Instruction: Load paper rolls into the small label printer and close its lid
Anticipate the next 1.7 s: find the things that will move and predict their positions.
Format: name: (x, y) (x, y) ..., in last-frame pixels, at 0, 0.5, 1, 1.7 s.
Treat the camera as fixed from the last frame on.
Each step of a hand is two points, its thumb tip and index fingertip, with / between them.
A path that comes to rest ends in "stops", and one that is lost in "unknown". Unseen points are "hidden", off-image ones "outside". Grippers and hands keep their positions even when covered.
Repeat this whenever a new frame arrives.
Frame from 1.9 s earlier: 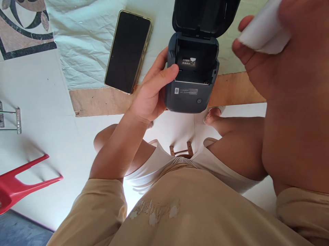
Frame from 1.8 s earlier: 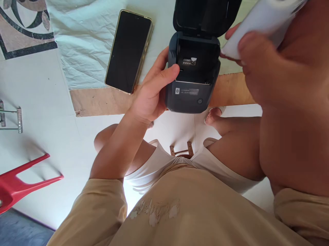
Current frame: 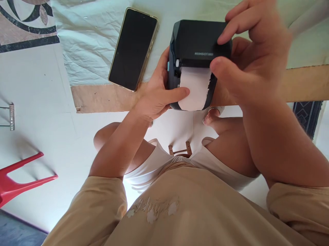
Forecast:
white paper roll with narrow core: (195, 78) (196, 93) (192, 97) (194, 93)
left hand: (190, 90)/(182, 43) (192, 76)/(188, 43) (191, 73)/(193, 48) (173, 57)/(191, 48)
right hand: (215, 64)/(215, 45) (207, 74)/(216, 26) (199, 85)/(205, 36) (202, 79)/(206, 34)

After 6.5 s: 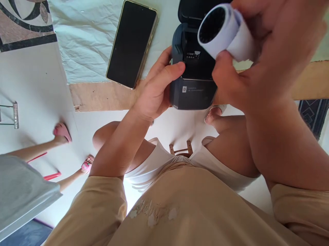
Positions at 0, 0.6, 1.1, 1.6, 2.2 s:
dark label printer with hinged lid: (194, 65) (194, 66) (199, 66) (200, 64) (202, 66)
white paper roll with wide black core: (227, 34) (198, 64) (202, 72) (198, 95) (197, 100)
left hand: (182, 63)/(191, 44) (181, 60)/(187, 48) (197, 84)/(195, 42) (195, 81)/(195, 40) (187, 65)/(201, 37)
right hand: (222, 57)/(223, 12) (213, 82)/(205, 66) (265, 36)/outside unknown

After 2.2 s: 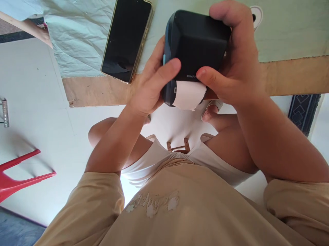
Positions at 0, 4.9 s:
white paper roll with narrow core: (256, 18) (195, 53)
white paper roll with wide black core: (190, 92) (291, 17)
left hand: (180, 57)/(192, 29) (177, 42)/(196, 28)
right hand: (200, 77)/(209, 14) (212, 61)/(205, 54)

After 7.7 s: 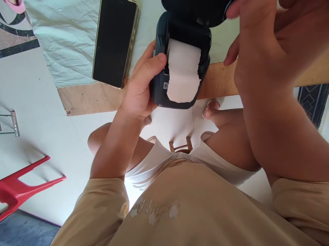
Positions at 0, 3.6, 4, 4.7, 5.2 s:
dark label printer with hinged lid: (181, 58) (171, 62) (170, 64) (179, 59) (174, 55)
white paper roll with narrow core: (184, 58) hidden hidden (227, 21) (227, 21)
white paper roll with wide black core: hidden hidden (187, 40) (181, 66) (174, 90)
left hand: (167, 51)/(180, 50) (162, 51)/(175, 33) (160, 53)/(167, 41) (174, 78)/(166, 25) (166, 75)/(164, 32)

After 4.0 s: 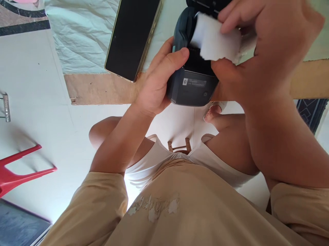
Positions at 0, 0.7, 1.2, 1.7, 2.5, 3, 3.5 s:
dark label printer with hinged lid: (194, 60) (207, 56) (204, 51) (206, 57) (209, 56) (210, 56) (214, 62)
white paper roll with wide black core: (217, 38) (209, 63) (198, 87) (196, 97) (199, 91) (202, 87) (217, 64)
left hand: (187, 48)/(196, 37) (198, 75)/(199, 20) (194, 70)/(197, 26) (198, 72)/(204, 41) (176, 36)/(217, 39) (180, 34)/(217, 37) (200, 48)/(223, 46)
right hand: (218, 62)/(219, 36) (254, 58)/(246, 25) (219, 81)/(217, 52) (215, 75)/(223, 18) (220, 77)/(223, 24) unknown

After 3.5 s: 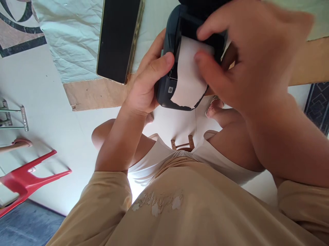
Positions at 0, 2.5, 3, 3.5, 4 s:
dark label printer with hinged lid: (189, 57) (176, 49) (172, 49) (168, 50) (171, 51)
white paper roll with narrow core: (233, 18) (233, 18) (224, 20) (228, 20) (228, 22)
white paper roll with wide black core: (194, 58) outside stops
left hand: (172, 45)/(196, 40) (159, 41)/(166, 30) (153, 43)/(160, 32) (148, 40)/(160, 37) (152, 40)/(162, 37)
right hand: (204, 55)/(202, 36) (281, 15)/outside (217, 44)/outside (229, 28)/(222, 8) (233, 17)/(228, 6)

